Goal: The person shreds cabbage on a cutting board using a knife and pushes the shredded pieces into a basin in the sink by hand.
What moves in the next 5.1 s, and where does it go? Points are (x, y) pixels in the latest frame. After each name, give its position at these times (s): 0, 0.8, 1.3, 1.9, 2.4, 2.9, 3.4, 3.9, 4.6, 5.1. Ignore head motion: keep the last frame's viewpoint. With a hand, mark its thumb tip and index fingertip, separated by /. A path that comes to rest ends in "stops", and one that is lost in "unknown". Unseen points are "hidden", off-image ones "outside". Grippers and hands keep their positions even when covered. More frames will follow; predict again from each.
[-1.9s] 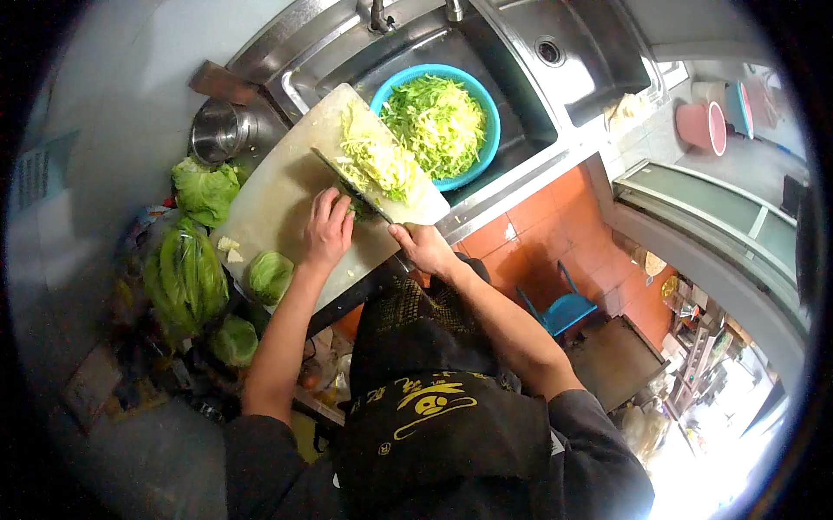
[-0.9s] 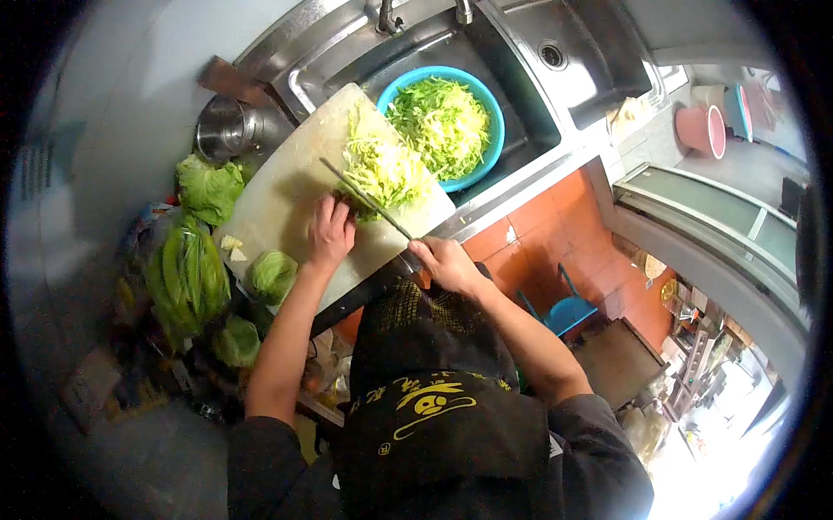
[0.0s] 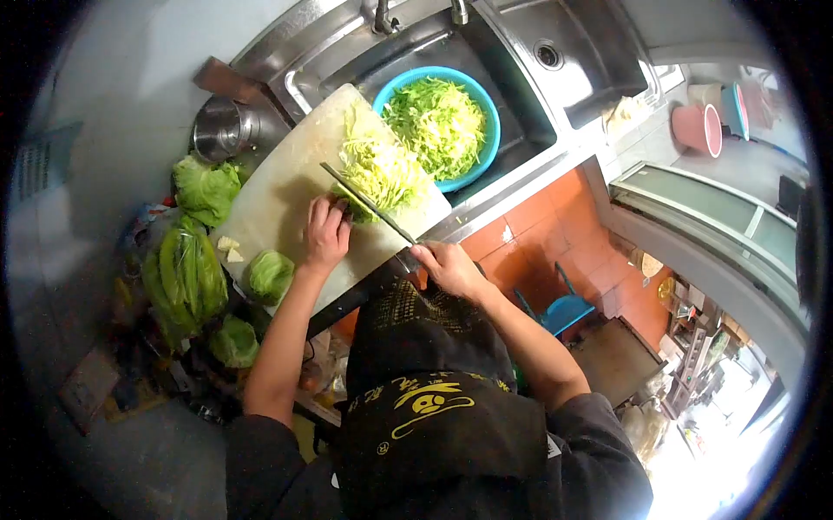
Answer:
cleaver knife: (377, 211) (376, 228) (369, 208) (373, 232) (366, 203) (375, 235) (367, 222) (367, 235) (362, 210) (360, 218)
small cabbage wedge: (358, 205) (344, 208) (351, 206) (344, 209) (349, 206) (344, 211) (347, 213) (341, 214) (349, 211) (347, 217)
right hand: (415, 249)/(424, 261) (412, 265)/(426, 278) (400, 240)/(412, 255) (409, 270)/(424, 280) (398, 235)/(409, 255) (411, 275)/(429, 284) (398, 255)/(415, 266) (406, 272)/(422, 278) (396, 246)/(408, 261) (391, 248)/(406, 260)

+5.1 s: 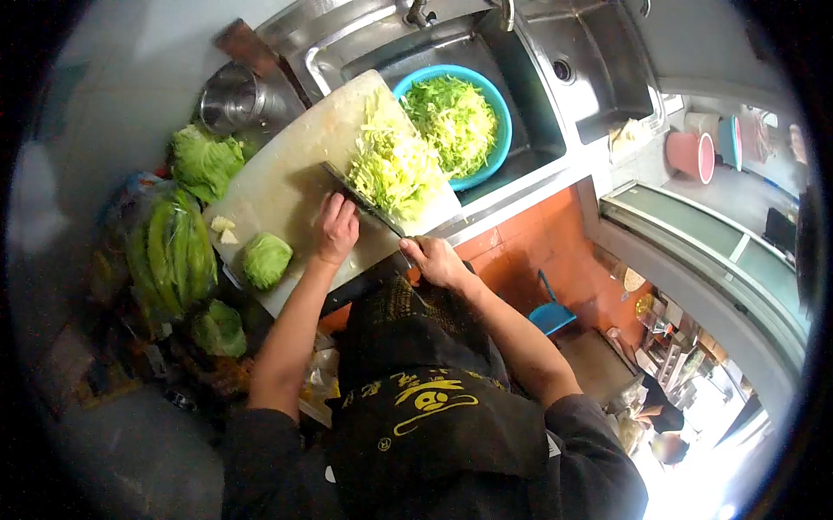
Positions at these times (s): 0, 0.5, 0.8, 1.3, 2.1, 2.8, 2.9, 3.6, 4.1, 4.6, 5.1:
cleaver knife: (372, 208) (378, 219) (374, 206) (368, 207) (372, 210) (371, 213) (375, 225) (374, 228) (373, 231) (367, 231) (436, 205)
small cabbage wedge: (358, 205) (355, 206) (355, 201) (355, 204) (352, 202) (347, 206) (346, 210) (343, 211) (342, 213) hidden hidden
left hand: (350, 212)/(351, 200) (349, 212)/(349, 200) (349, 211)/(347, 201) (348, 210)/(345, 205) (350, 214)/(349, 199) (348, 215)/(346, 201) (350, 219)/(347, 203) (342, 217)/(340, 201) (340, 223)/(342, 210) (338, 229)/(340, 224) (384, 228)/(343, 174)
right hand: (404, 241)/(415, 255) (406, 253)/(418, 263) (405, 240)/(414, 254) (396, 240)/(410, 253) (406, 247)/(413, 254) (403, 247)/(412, 258) (413, 263)/(420, 272) (407, 262)/(421, 272) (407, 266)/(421, 275) (398, 262)/(410, 272) (449, 261)/(452, 268)

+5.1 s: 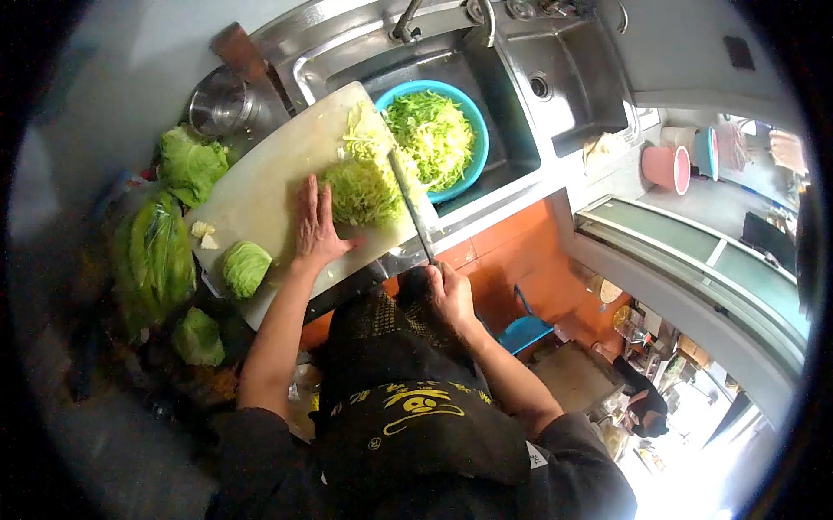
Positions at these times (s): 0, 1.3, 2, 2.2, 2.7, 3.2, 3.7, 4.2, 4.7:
cleaver knife: (414, 214) (494, 153) (499, 168) (510, 177) (485, 165) (450, 187) (366, 228) (348, 226) (378, 220)
pile of shredded cabbage: (366, 188) (453, 128) (451, 129) (451, 129) hidden hidden hidden hidden hidden
rounded cabbage chunk: (245, 268) (245, 268) (245, 268) (245, 268) (245, 268) (249, 262) (327, 209) stops
left hand: (362, 237)/(324, 181) (466, 141)/(439, 96) (445, 137)/(429, 105) (443, 139)/(422, 111) (442, 154)/(432, 133) (266, 276)/(224, 263) (332, 240)/(290, 212) (327, 237)/(305, 209) (300, 242)/(308, 183)
right hand: (427, 269)/(429, 276) (499, 190)/(489, 209) (506, 209)/(497, 229) (517, 213)/(512, 237) (503, 204)/(503, 232) (471, 236)/(468, 257) (406, 276)/(405, 288) (381, 268)/(388, 281) (412, 271)/(410, 288)

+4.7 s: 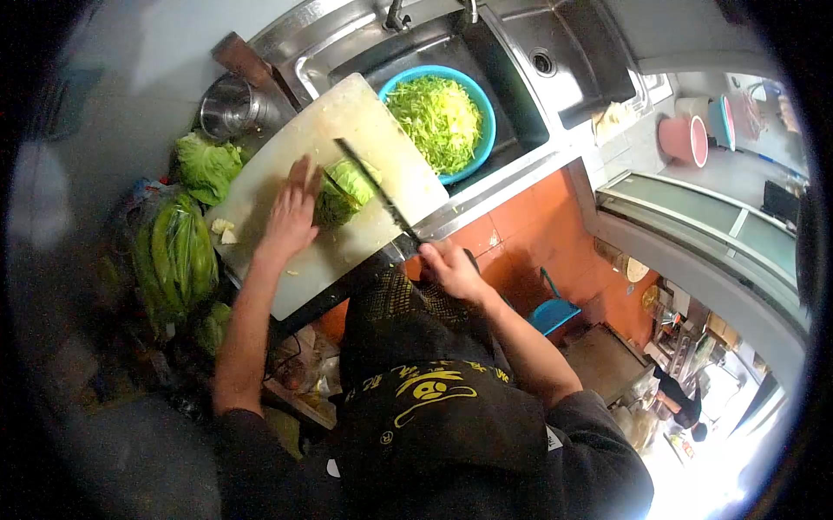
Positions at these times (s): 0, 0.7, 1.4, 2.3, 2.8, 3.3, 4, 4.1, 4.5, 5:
cleaver knife: (385, 199) (399, 201) (383, 183) (428, 183) (403, 210) (436, 189) (410, 200) (413, 200) (402, 209) (396, 205)
rounded cabbage chunk: (342, 191) (362, 187) (360, 188) (364, 184) (358, 189) (318, 156) (362, 186) (366, 184) (363, 186) (359, 187)
left hand: (314, 227)/(317, 170) (371, 208)/(343, 160) (367, 207)/(348, 166) (380, 211)/(337, 153) (369, 205)/(345, 175) (332, 168)/(301, 144) (354, 194)/(356, 174) (359, 193)/(362, 174) (356, 196)/(361, 175) (352, 201)/(357, 182)
right hand: (421, 246)/(422, 264) (433, 245)/(438, 259) (413, 219)/(420, 240) (454, 226)/(451, 246) (441, 252)/(445, 265) (464, 239)/(462, 250) (441, 246)/(444, 260) (443, 246)/(446, 261) (437, 254)/(443, 267) (435, 248)/(445, 261)

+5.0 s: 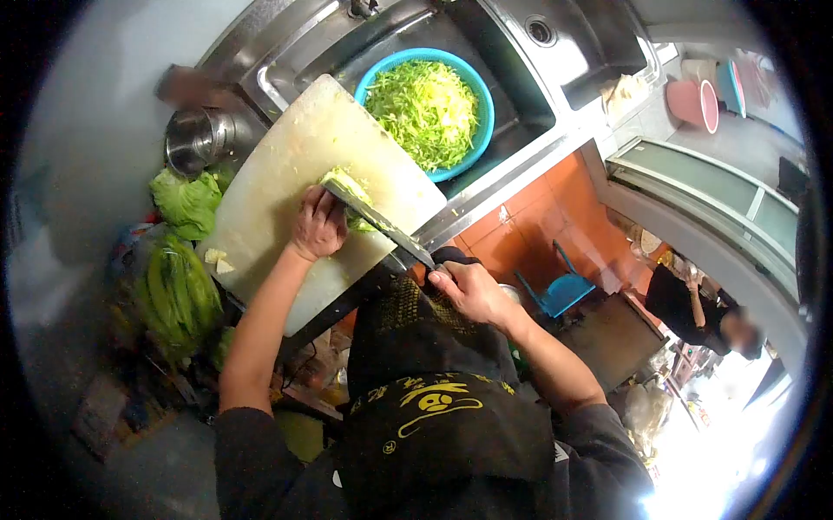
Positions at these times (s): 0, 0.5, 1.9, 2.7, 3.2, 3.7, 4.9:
cleaver knife: (385, 229) (362, 197) (364, 199) (374, 228) (371, 229) (362, 202) (369, 235)
right hand: (432, 276)/(445, 283) (395, 235)/(411, 249) (401, 236)/(414, 251) (413, 268)/(425, 277) (413, 277)/(429, 286) (396, 241)/(409, 254) (414, 280)/(427, 287)

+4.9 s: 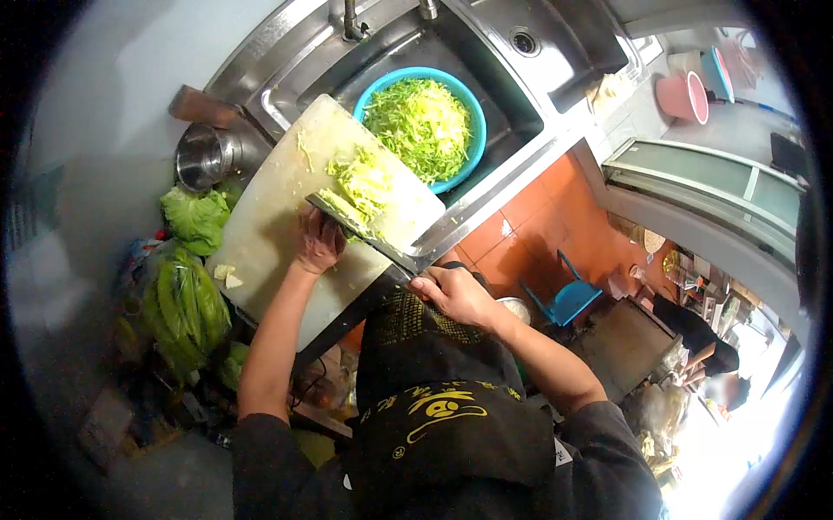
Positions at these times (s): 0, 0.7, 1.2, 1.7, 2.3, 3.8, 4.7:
cleaver knife: (371, 240) (353, 210) (365, 235) (355, 222) (373, 244) (346, 220) (341, 218)
right hand: (416, 281)/(429, 290) (387, 240)/(404, 257) (408, 273)/(419, 280) (386, 251)/(402, 264) (415, 281)/(429, 292) (378, 249)/(398, 265) (374, 243)/(392, 255)

